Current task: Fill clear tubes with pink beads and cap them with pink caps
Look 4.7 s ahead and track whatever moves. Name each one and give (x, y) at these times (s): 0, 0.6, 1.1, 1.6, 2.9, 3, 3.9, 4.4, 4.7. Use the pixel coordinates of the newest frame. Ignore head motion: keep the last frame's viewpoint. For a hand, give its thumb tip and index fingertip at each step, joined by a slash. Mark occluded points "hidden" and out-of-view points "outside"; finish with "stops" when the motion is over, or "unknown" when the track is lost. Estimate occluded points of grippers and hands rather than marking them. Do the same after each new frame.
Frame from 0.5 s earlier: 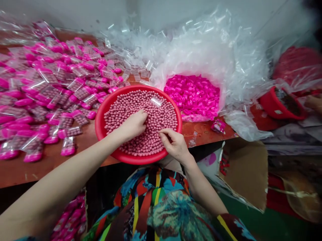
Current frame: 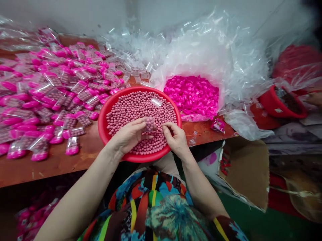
clear plastic tube: (148, 125) (148, 136) (148, 126) (150, 131) (148, 130) (146, 130) (152, 134) (149, 136) (152, 141)
pink plastic cap: hidden hidden hidden (183, 107) (154, 122) (152, 125) (151, 125) (148, 127) (159, 134)
left hand: (149, 124)/(153, 120) (153, 126)/(153, 129) (138, 117)/(151, 121) (149, 133)/(154, 124) (153, 133)/(151, 128) (153, 132)/(151, 129) (157, 132)/(157, 128) (154, 131)/(153, 128) (160, 136)/(160, 137)
right hand: (164, 127)/(161, 127) (200, 113)/(196, 115) (186, 112)/(186, 113) (180, 110)/(177, 104) (152, 125)/(150, 115) (150, 129)/(150, 118) (155, 124)/(152, 124) (155, 132)/(148, 128) (176, 111)/(157, 109)

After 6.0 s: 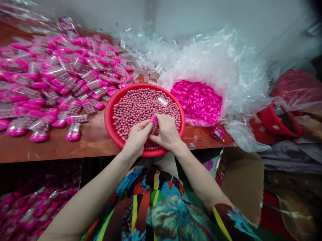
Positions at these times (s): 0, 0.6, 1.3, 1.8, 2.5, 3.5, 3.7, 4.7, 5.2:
clear plastic tube: (163, 101) (160, 100) (158, 124) (157, 125) (156, 128) (151, 135) (152, 134) (149, 124) (150, 125)
left hand: (157, 123)/(158, 122) (98, 97)/(90, 85) (151, 127)/(154, 122) (149, 123)/(152, 125) (157, 122)/(160, 124) (149, 111)/(159, 130) (149, 111)/(160, 130) (151, 115)/(151, 123) (154, 122)/(152, 121)
right hand: (148, 131)/(151, 115) (162, 103)/(161, 100) (157, 128)/(154, 114) (195, 124)/(193, 120) (168, 120)/(160, 117) (158, 136)/(158, 133) (159, 130)/(158, 127) (182, 114)/(180, 113) (191, 108)/(188, 105)

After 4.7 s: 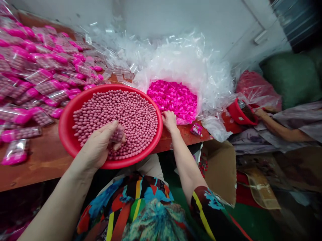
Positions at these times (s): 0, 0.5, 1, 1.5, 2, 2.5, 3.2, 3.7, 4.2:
clear plastic tube: (117, 133) (120, 134) (121, 133) (123, 138) (127, 143) hidden hidden hidden hidden
pink plastic cap: hidden (168, 110) (124, 125) (123, 129) (134, 137) (129, 132) (123, 126) (118, 128) hidden
left hand: (120, 122)/(123, 131) (125, 130)/(124, 128) (128, 134)/(130, 130) (124, 130)/(127, 134) (135, 139)/(133, 144) (134, 139)/(133, 143) (128, 132)/(128, 133) (124, 128)/(126, 130) (51, 85)/(52, 79)
right hand: (161, 116)/(160, 115) (169, 110)/(166, 106) (130, 128)/(124, 124) (128, 132)/(120, 131) (138, 112)/(117, 114) (118, 120)/(112, 114) (119, 141)/(122, 121) (116, 141)/(119, 122) (139, 121)/(133, 121)

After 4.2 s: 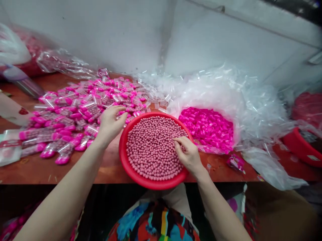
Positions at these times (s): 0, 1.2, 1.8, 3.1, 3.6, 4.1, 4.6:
bunch of clear plastic tubes: hidden hidden hidden (161, 102) (169, 94) (152, 168) (152, 168)
left hand: (125, 112)/(124, 108) (153, 108)/(149, 106) (149, 120)/(155, 120) (145, 93)/(142, 90) (153, 98)/(152, 102) (144, 91)/(146, 91) (169, 143)/(172, 127)
right hand: (177, 144)/(172, 142) (166, 111)/(165, 112) (165, 108)/(165, 112) (160, 106)/(159, 101) (163, 94)/(161, 93) (158, 102)/(156, 99) (153, 112)/(153, 107)

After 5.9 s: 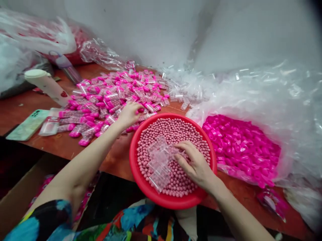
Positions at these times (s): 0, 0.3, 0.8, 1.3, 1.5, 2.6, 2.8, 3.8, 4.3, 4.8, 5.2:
clear plastic tube: hidden hidden hidden hidden hidden (189, 150) (185, 155) (184, 139) (182, 171) stops
pink plastic cap: hidden hidden hidden hidden hidden hidden hidden (234, 156) (193, 147) (189, 150) (189, 150)
right hand: (176, 156)/(173, 148) (183, 161)/(179, 160) (190, 154)/(188, 150) (192, 149)/(187, 146) (193, 149)/(189, 145) (188, 162)/(188, 149) (188, 161)/(188, 152) (227, 149)/(228, 151) (196, 157)/(191, 152) (188, 167)/(185, 168) (186, 168)/(183, 167)

